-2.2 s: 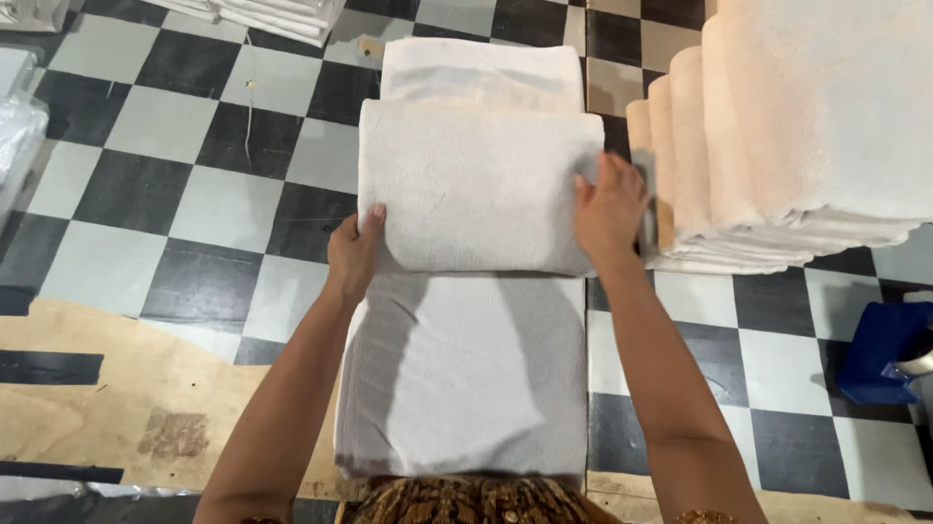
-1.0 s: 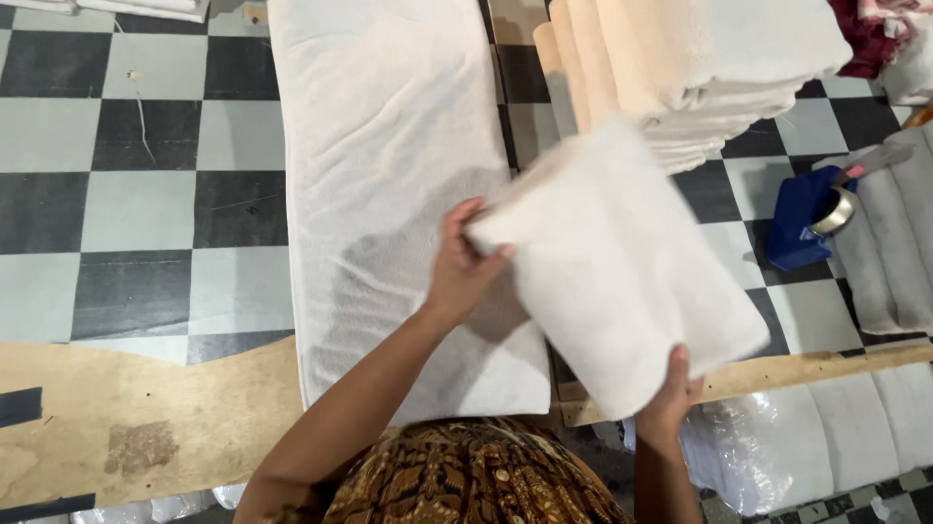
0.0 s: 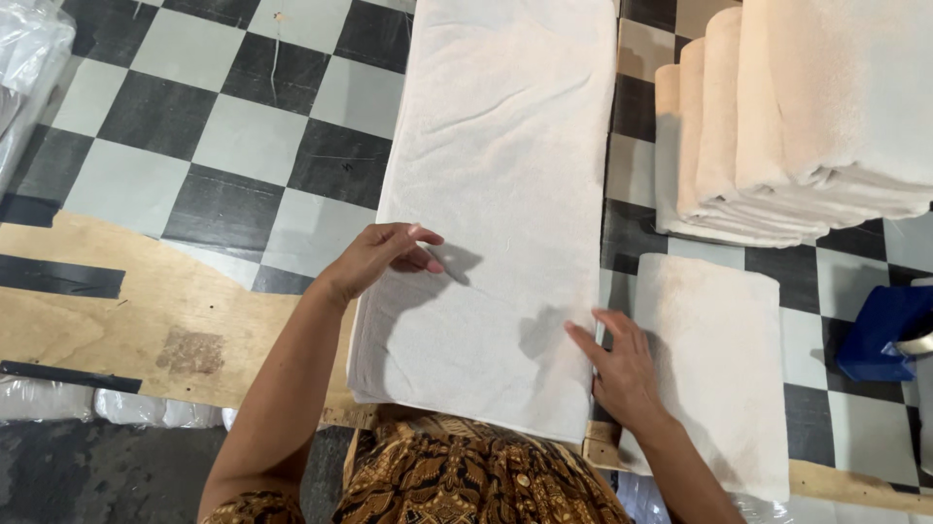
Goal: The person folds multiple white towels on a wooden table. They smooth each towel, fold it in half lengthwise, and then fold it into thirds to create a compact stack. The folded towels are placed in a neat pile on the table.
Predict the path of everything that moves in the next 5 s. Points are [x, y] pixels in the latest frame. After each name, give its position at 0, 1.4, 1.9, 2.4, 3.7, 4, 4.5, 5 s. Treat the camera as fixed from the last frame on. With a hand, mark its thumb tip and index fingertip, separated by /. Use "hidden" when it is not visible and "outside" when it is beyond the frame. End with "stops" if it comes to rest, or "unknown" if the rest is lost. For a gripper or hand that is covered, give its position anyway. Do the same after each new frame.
white towel: [496, 211] [491, 184] [490, 172] [500, 169] [497, 170] [498, 166] [498, 174] [497, 164]
left hand: [420, 226]/[437, 245] [391, 240]/[381, 269] [392, 213]/[382, 241] [386, 267]/[374, 274] [447, 66]/[444, 38] [450, 46]/[450, 59] [428, 31]/[425, 30] outside
right hand: [595, 353]/[569, 328] [604, 255]/[616, 271] [459, 265]/[453, 214] [585, 251]/[607, 251] [572, 92]/[593, 56] [558, 76]/[571, 40] [556, 74]/[566, 50] [553, 78]/[565, 53]

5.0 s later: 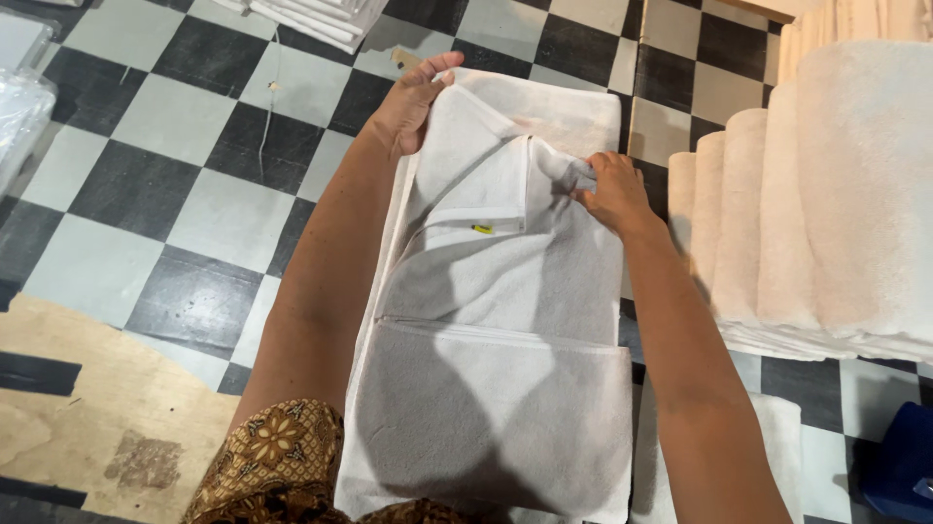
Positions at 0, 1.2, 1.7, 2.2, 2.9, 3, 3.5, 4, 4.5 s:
white towel: [499, 313] [490, 328] [497, 339] [501, 373] [522, 277] [523, 253] [519, 224] [498, 378] [504, 363]
left hand: [452, 75]/[459, 65] [411, 159]/[399, 175] [419, 324]/[424, 318] [401, 358]/[409, 370] [354, 269]/[404, 292] [367, 263]/[410, 275] [406, 237]/[402, 250] [363, 377]/[350, 364] [476, 311]/[462, 256]
right hand: [571, 196]/[588, 166] [487, 293]/[473, 244] [577, 375]/[578, 326] [593, 513]/[593, 509] [640, 280]/[644, 272] [630, 237]/[648, 232] [616, 210]/[651, 214] [605, 389]/[637, 369] [560, 305]/[585, 269]

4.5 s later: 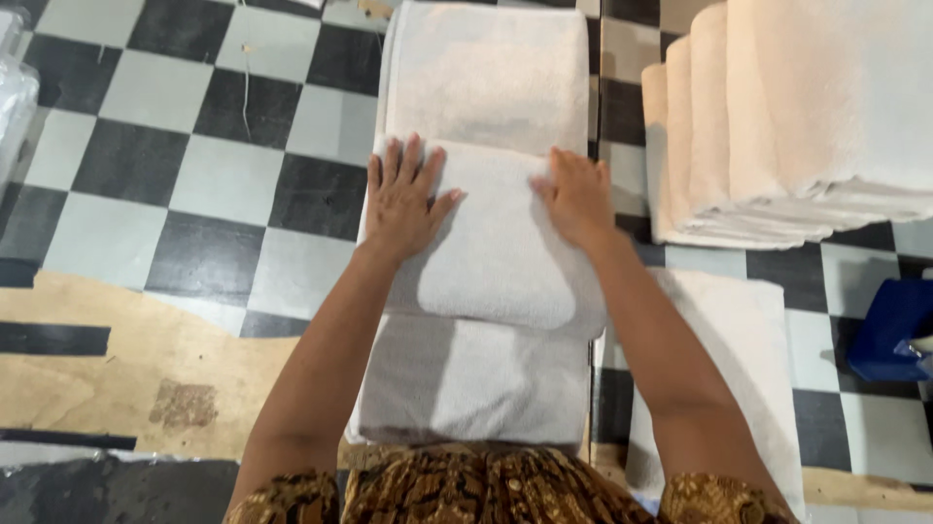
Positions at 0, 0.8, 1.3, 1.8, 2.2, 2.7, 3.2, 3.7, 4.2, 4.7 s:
white towel: [485, 236] [457, 273] [454, 279] [464, 228] [462, 235] [479, 271] [692, 373] [759, 408] [779, 416] [782, 428]
left hand: [455, 193]/[436, 151] [442, 314]/[377, 296] [452, 377]/[365, 325] [424, 313]/[367, 259] [475, 303]/[442, 252] [425, 338]/[379, 294] [638, 498]/[583, 362] [713, 497]/[668, 405] [702, 515]/[687, 476] [478, 347]/[495, 342]
right hand: [526, 181]/[544, 153] [577, 263]/[574, 262] [525, 189]/[502, 224] [500, 113]/[508, 104] [468, 185]/[465, 138] [543, 304]/[546, 295] [763, 466]/[803, 457] [839, 489]/[833, 475] [798, 409]/[845, 391] [603, 413]/[603, 386]

